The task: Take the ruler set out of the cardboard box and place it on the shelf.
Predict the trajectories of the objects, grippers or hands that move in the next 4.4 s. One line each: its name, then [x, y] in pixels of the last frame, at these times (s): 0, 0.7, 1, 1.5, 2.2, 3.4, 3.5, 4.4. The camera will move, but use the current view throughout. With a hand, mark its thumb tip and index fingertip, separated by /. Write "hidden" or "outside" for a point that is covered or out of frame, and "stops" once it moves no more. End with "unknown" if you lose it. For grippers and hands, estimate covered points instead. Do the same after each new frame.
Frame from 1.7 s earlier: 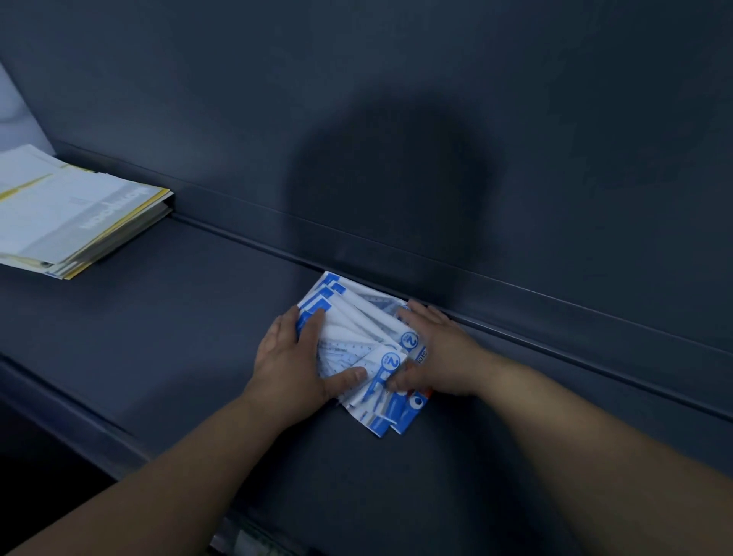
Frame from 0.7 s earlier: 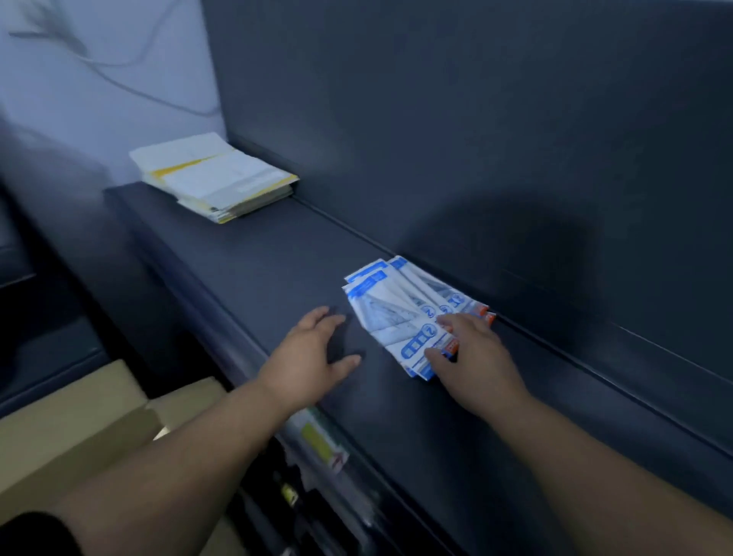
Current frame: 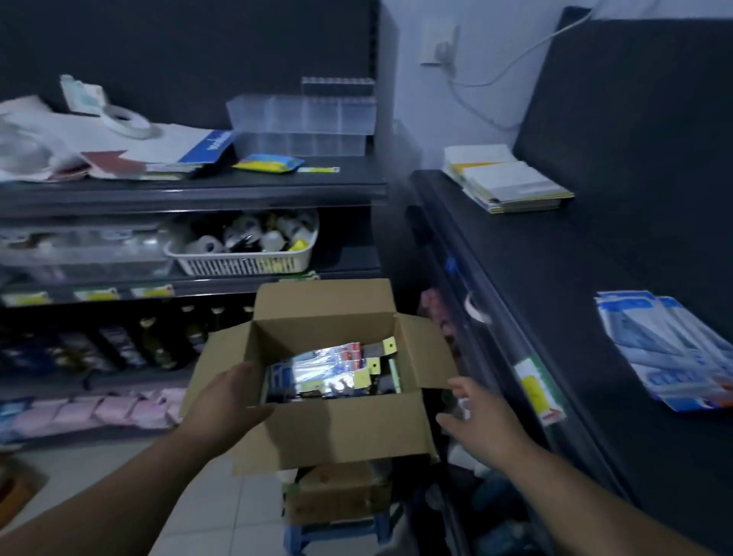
blue and white set square packs: [321, 369] [321, 369] [321, 369] [331, 370] [316, 351] [385, 290] [415, 291] outside
left hand: [274, 410]/[256, 369] [277, 347]/[274, 317] [309, 369]/[306, 342] [318, 383]/[316, 358] [303, 353]/[304, 349] [362, 269]/[367, 259] [397, 274]/[402, 264] outside
right hand: [435, 413]/[444, 380] [355, 371]/[369, 352] [350, 371]/[358, 355] [343, 376]/[347, 353] [335, 365]/[340, 365] [451, 327]/[445, 320] [479, 327]/[472, 320] outside

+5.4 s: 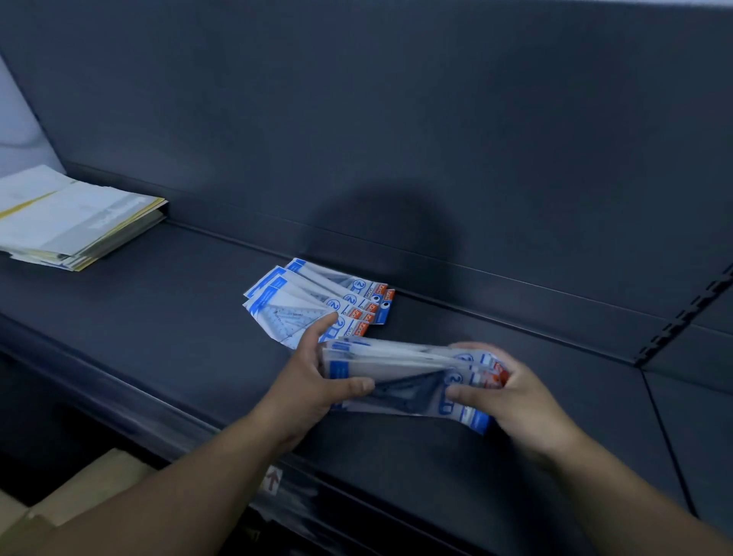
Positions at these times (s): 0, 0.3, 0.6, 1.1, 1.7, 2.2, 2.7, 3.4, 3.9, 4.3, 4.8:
blue and white set square packs: [407, 382] [411, 385] [345, 357] [302, 361] [293, 344] [300, 346] [299, 344] [284, 309] stops
left hand: [374, 392]/[345, 315] [377, 393]/[364, 344] [300, 336]/[290, 300] [268, 323]/[243, 286] [280, 335]/[255, 297] [296, 358]/[276, 303] [293, 354]/[273, 303] outside unknown
right hand: [449, 401]/[447, 357] [445, 397]/[443, 371] [366, 367]/[367, 347] [300, 353]/[326, 303] [289, 361]/[310, 308] [311, 320]/[330, 294] [314, 317]/[324, 293] [225, 444]/[212, 397] outside outside outside

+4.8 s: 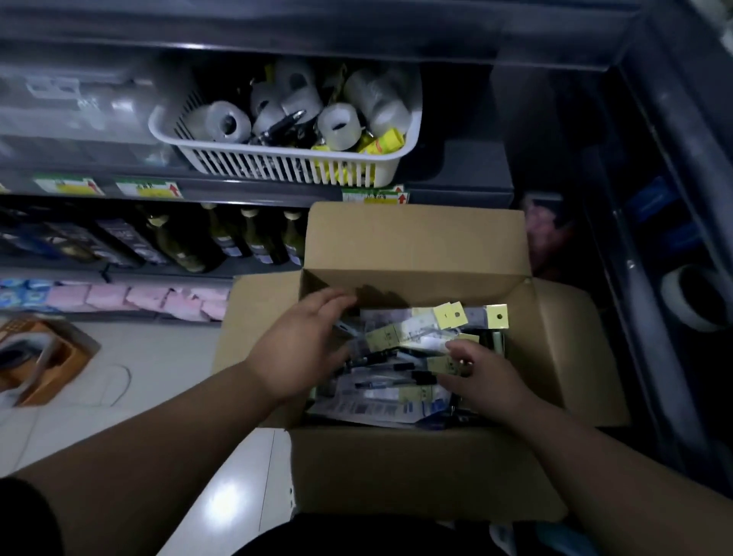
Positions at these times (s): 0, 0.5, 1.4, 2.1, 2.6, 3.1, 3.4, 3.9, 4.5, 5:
pair of set square packs: [378, 409] [403, 415] [375, 330] [373, 328] [374, 323] [377, 304] [368, 300] outside hidden hidden
clear rulers with yellow labels: [407, 328] [407, 328] [418, 331] [411, 355] [436, 359] [474, 370] [506, 386] outside hidden outside
left hand: [352, 347]/[355, 293] [388, 411]/[375, 397] [363, 338]/[352, 341] [361, 338]/[356, 337] [363, 333]/[356, 333] [365, 309]/[353, 315] [363, 303]/[356, 305] outside unknown
right hand: [437, 374]/[444, 340] [443, 394]/[438, 364] [427, 334]/[426, 300] [422, 361]/[428, 355] [440, 368]/[451, 364] [491, 392]/[502, 374] [529, 425]/[542, 398] outside unknown

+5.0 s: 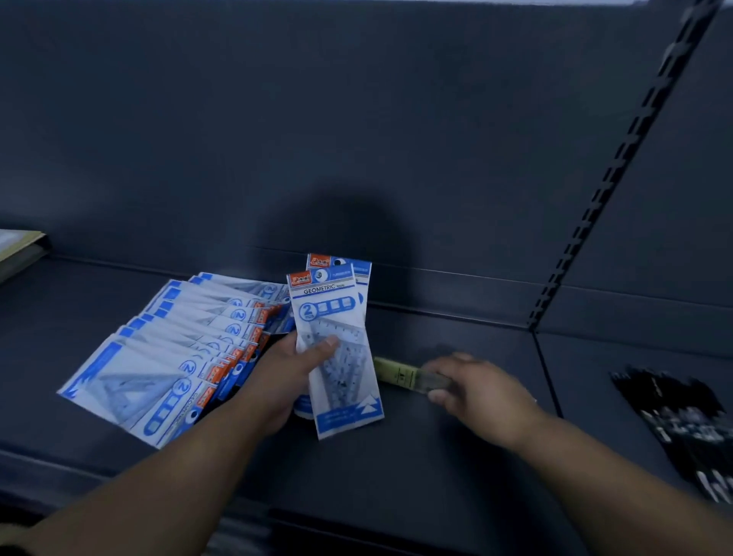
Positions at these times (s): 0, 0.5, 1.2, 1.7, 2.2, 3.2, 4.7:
pair of set square packs: [336, 347] [330, 354] [359, 341] [367, 361] [355, 373] [77, 407] [103, 419]
clear rulers with yellow labels: [412, 377] [413, 373] [430, 353] [435, 361] [424, 359] stops
left hand: [337, 336]/[340, 330] [332, 341]/[335, 333] [358, 325]/[358, 322] [362, 341]/[363, 339] [350, 362]/[349, 357] [62, 383]/[51, 356] [154, 406]/[143, 355]
right hand: [429, 389]/[416, 368] [423, 376]/[440, 365] [466, 358]/[456, 341] [437, 383]/[430, 353] [387, 355]/[401, 289] [159, 417]/[182, 417] [198, 376]/[217, 327]

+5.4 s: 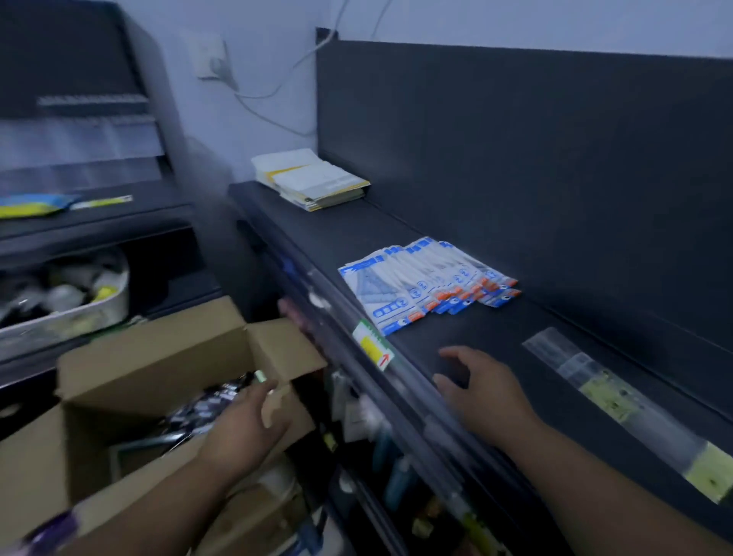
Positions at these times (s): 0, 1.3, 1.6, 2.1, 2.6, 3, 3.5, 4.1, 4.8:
clear rulers with yellow labels: hidden [217, 456] [217, 456] [217, 456] [216, 453] [214, 454] [217, 458] [194, 418] [157, 346]
short clear ruler pack with yellow label: hidden hidden hidden hidden hidden hidden [231, 452] [224, 455] [156, 413]
left hand: [288, 417]/[277, 380] [100, 413]/[91, 388] [168, 442]/[168, 428] [194, 467]/[192, 449] [190, 443]/[176, 464] [186, 450]/[178, 470] [191, 462]/[184, 465] [180, 473]/[179, 471] [109, 424]/[110, 430]
right hand: [434, 377]/[436, 352] [218, 398]/[226, 381] [219, 418]/[212, 406] [232, 436]/[228, 413] [211, 422]/[222, 426] [216, 426]/[228, 428] [218, 434]/[223, 435] [213, 403]/[211, 401] [174, 350]/[168, 345]

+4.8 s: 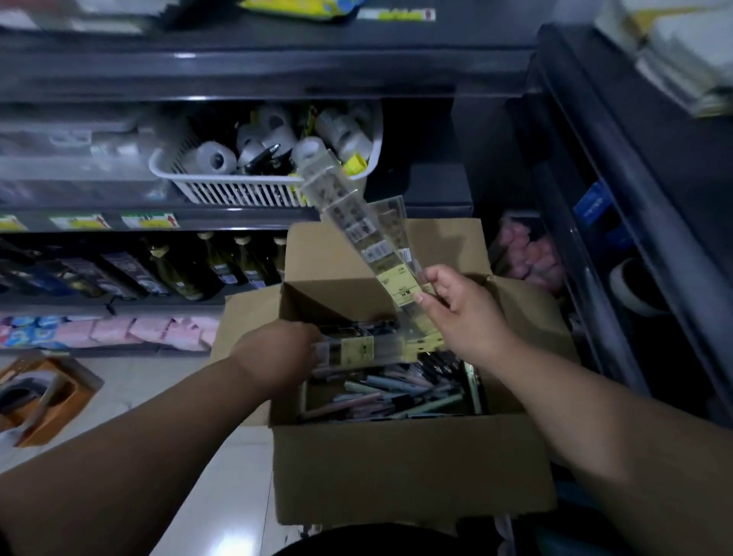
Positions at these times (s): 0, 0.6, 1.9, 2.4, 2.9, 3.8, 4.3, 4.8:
clear rulers with yellow labels: [389, 269] [422, 314] hidden hidden hidden outside outside hidden
short clear ruler pack with yellow label: [364, 351] [320, 302] hidden hidden hidden outside hidden hidden
left hand: [318, 341]/[317, 343] [286, 319]/[272, 321] unknown
right hand: [412, 293]/[407, 284] [429, 315]/[414, 309] unknown

